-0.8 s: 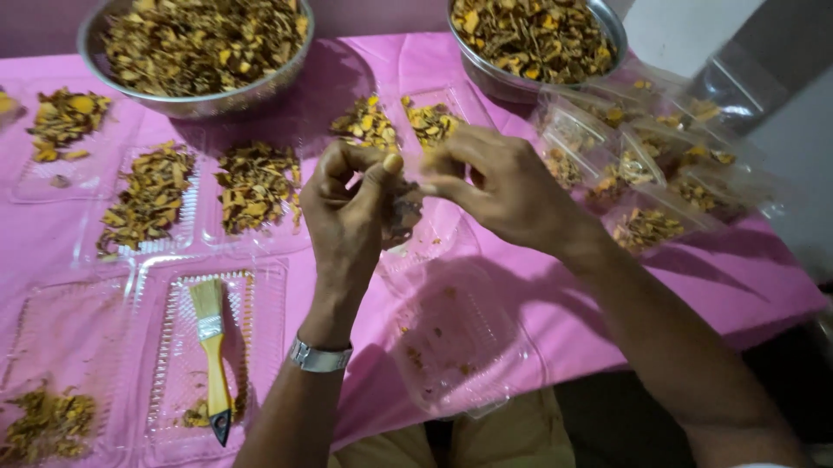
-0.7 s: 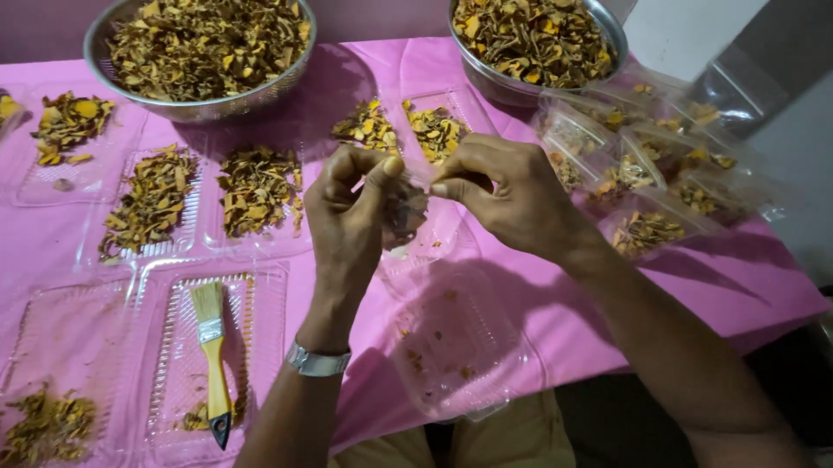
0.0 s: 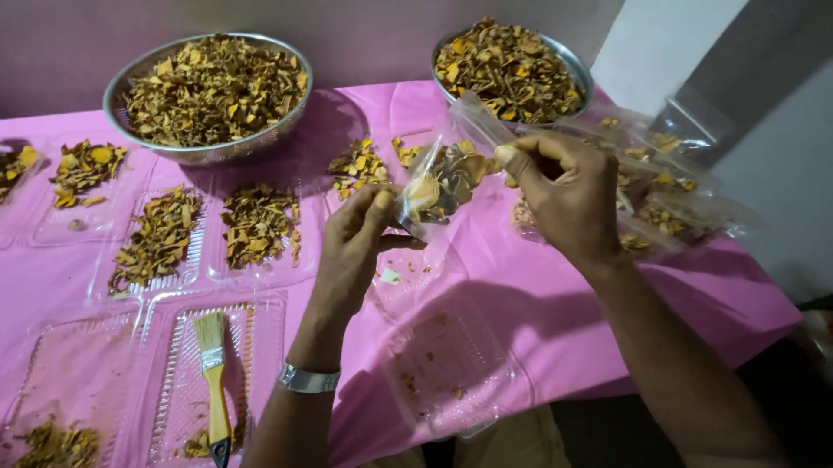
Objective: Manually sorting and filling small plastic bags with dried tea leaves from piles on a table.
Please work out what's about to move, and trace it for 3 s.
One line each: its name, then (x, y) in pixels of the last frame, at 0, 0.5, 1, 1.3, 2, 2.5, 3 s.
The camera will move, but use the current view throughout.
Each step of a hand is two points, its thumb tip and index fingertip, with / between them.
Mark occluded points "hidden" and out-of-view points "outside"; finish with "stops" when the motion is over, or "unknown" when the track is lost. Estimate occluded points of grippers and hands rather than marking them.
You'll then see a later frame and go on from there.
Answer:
clear zip bag filled with dried leaves: (449, 172) (589, 229) (596, 242) stops
empty clear plastic clamshell tray: (433, 328) (433, 328) (433, 328) (433, 328) (442, 357) (58, 227) outside
left hand: (386, 194)/(405, 196) (394, 196)/(416, 199) (397, 194)/(411, 200) (373, 189)/(368, 220) (316, 236)/(333, 205) outside outside
right hand: (502, 148)/(503, 156) (639, 223)/(644, 205) (629, 253)/(643, 211) (507, 355)/(510, 311) (502, 353)/(482, 343) (220, 235)/(227, 237) (183, 261)/(114, 250)

